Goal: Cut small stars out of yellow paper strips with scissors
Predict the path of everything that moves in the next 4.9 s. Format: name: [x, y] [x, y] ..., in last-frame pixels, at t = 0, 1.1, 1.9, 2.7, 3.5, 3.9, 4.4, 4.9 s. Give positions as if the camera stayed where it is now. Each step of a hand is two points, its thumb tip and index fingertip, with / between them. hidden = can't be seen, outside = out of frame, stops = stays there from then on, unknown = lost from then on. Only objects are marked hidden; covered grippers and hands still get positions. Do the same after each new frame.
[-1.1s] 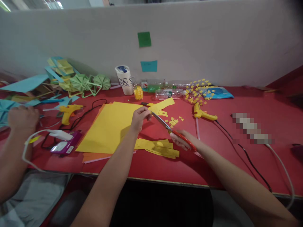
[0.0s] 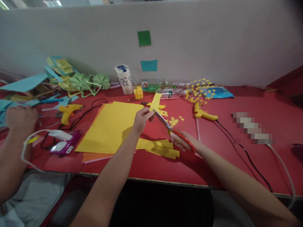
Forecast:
yellow paper strip: [155, 103] [155, 104] [155, 103] [160, 101] [164, 108] [163, 103] [160, 118] [164, 111]
left hand: [154, 112]/[153, 116] [154, 112]/[153, 116] [153, 112]/[152, 116] [149, 110]/[147, 113] [151, 112]/[148, 114] [149, 111]/[146, 113] [150, 113]/[149, 115] [151, 113]/[151, 115]

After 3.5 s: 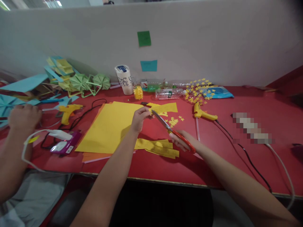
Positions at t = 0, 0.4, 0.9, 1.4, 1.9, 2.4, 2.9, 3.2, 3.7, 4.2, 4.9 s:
yellow paper strip: [164, 108] [163, 103] [160, 118] [163, 111] [166, 119] stops

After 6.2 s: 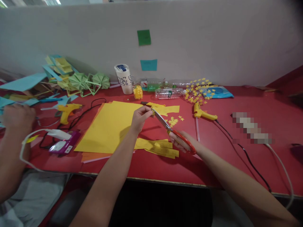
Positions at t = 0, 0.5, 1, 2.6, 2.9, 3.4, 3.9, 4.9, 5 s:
red-handled scissors: [169, 129] [170, 130] [182, 120] [195, 116] [192, 118] [186, 119] [174, 126] [173, 128] [173, 128]
yellow paper strip: [167, 110] [164, 113] [165, 135] [177, 126] [172, 132] [164, 123] [153, 114] [155, 116] [155, 116]
left hand: [153, 112]/[151, 113] [152, 111]/[151, 113] [161, 122]/[159, 123] [178, 125]/[176, 125] [173, 123]/[167, 126] [165, 118]/[165, 118] [152, 110]/[150, 114] [155, 109]/[151, 115] [155, 109]/[150, 115]
right hand: [166, 134]/[173, 142] [165, 134]/[174, 141] [172, 126]/[179, 129] [177, 123]/[183, 124] [174, 125]/[180, 126] [175, 123]/[182, 128] [168, 134]/[180, 136] [167, 134]/[177, 139] [167, 134]/[175, 139]

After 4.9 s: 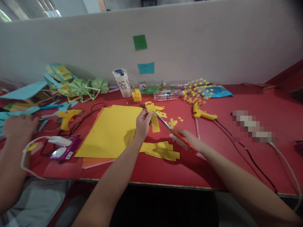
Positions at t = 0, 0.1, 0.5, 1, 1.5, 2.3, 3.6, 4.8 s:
yellow paper strip: [154, 119] [154, 119] [154, 119] [154, 119] [155, 120] [156, 120] [159, 115] [160, 115]

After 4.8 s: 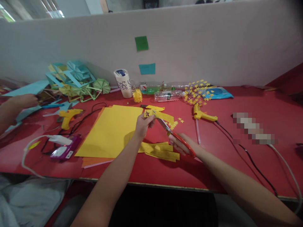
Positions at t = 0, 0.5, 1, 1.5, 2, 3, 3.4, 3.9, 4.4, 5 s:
yellow paper strip: [161, 116] [162, 117] [163, 117] [162, 119] [155, 121] [149, 113] [149, 112] [151, 109] stops

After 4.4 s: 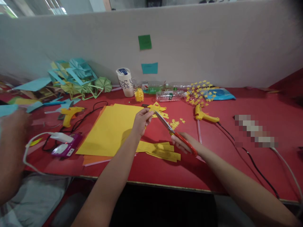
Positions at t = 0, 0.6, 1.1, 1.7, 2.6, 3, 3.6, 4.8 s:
yellow paper strip: [154, 108] [154, 109] [154, 109] [154, 109] [155, 121] [158, 122] [159, 121] [153, 121]

